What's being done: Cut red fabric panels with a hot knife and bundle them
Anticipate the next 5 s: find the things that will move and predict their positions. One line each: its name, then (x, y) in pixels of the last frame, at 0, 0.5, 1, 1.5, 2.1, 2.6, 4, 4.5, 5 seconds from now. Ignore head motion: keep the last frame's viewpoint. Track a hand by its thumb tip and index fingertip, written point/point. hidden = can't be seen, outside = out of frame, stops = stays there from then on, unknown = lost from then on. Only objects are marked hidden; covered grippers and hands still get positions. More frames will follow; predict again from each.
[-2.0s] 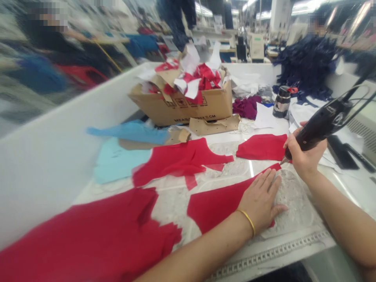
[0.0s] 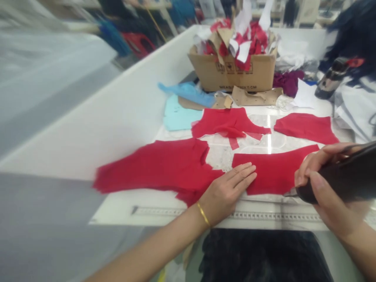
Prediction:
black hot knife: (344, 177) (317, 179) (287, 182) (308, 180) (312, 179) (335, 181) (257, 105) (244, 123) (248, 139)
left hand: (235, 182)/(261, 173) (239, 183)/(254, 175) (234, 182)/(252, 174) (231, 182)/(251, 173) (229, 182)/(250, 174) (229, 183)/(251, 174) (254, 196)/(252, 178) (254, 198)/(251, 180) (248, 208)/(249, 191)

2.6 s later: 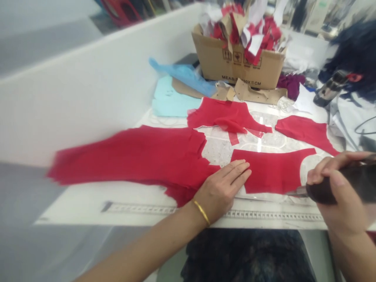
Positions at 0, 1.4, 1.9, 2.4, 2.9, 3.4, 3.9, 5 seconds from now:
black hot knife: (352, 183) (277, 103) (269, 118) (273, 135) (277, 152) (300, 119) (301, 112) (342, 119)
left hand: (229, 181)/(252, 172) (253, 195)/(253, 177) (254, 198)/(251, 179) (250, 207)/(250, 189) (248, 211)/(250, 195) (253, 200)/(257, 186) (254, 192)/(259, 179) (291, 209)/(285, 184)
right hand: (324, 169)/(345, 155) (238, 111)/(250, 104) (228, 126)/(241, 110) (240, 138)/(248, 122) (248, 151)/(257, 137) (268, 120)/(284, 108) (266, 116)/(278, 107) (307, 118)/(317, 115)

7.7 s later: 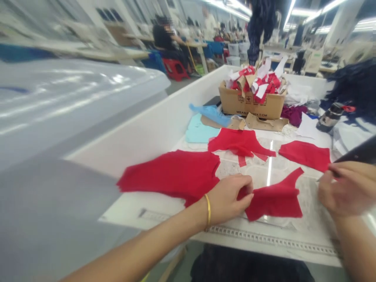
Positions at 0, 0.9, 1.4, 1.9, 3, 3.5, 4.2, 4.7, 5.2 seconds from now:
black hot knife: (360, 155) hidden hidden (367, 155) stops
red fabric panel: (276, 201) (203, 154) (185, 175) hidden hidden hidden hidden hidden hidden
red fabric panel: hidden hidden hidden (307, 154) (308, 157) (281, 173) (281, 174) (273, 185) (270, 184)
left hand: (249, 195)/(248, 199) (131, 155)/(148, 161) (133, 179)/(149, 175) unknown
right hand: (314, 166)/(320, 158) (236, 172)/(232, 176) (249, 193)/(248, 202) (290, 173)/(288, 165) (306, 166)/(302, 163) (307, 167)/(302, 164) (306, 170)/(303, 168) (295, 190)/(297, 174) (307, 172)/(305, 174)

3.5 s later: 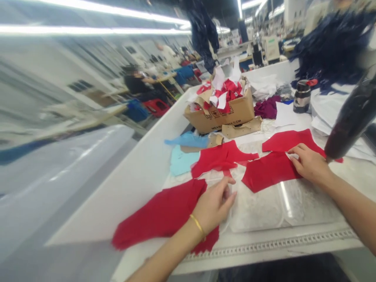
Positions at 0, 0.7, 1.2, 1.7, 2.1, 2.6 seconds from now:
red fabric panel: (270, 170) (267, 173) (260, 187) (257, 188) (258, 189) (268, 184)
left hand: (233, 191)/(234, 185) (229, 202)/(242, 197) (221, 231)/(244, 214) (286, 238)/(290, 210) (345, 242)/(327, 196) (282, 198)/(284, 192)
right hand: (291, 155)/(288, 154) (293, 158)/(290, 157) (287, 183)/(286, 166) (292, 161)/(292, 163) (293, 158)/(292, 161) (290, 162)/(292, 163)

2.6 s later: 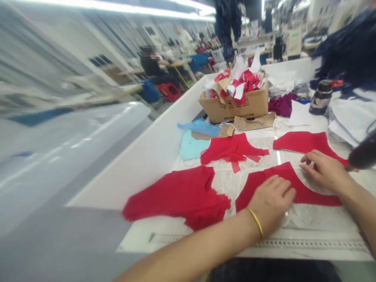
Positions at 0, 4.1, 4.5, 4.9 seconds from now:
sheer red mesh panel: hidden (254, 168) (267, 157) (273, 183)
left hand: (290, 198)/(292, 193) (238, 163)/(237, 170) (230, 161)/(235, 162) (260, 203)/(255, 199)
right hand: (302, 163)/(303, 164) (293, 155)/(293, 161) (305, 151)/(305, 151) (301, 177)/(300, 176)

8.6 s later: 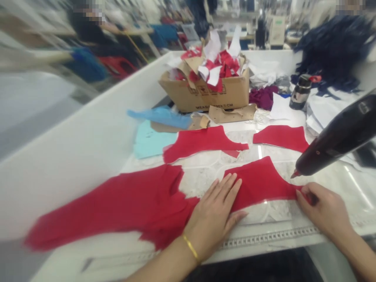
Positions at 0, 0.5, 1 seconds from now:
black hot knife: (338, 137) (338, 137) (335, 128)
left hand: (245, 211)/(242, 180) (261, 222)/(262, 188) (312, 249)/(308, 201)
right hand: (299, 191)/(305, 199) (317, 184)/(319, 179) (309, 148)/(321, 136)

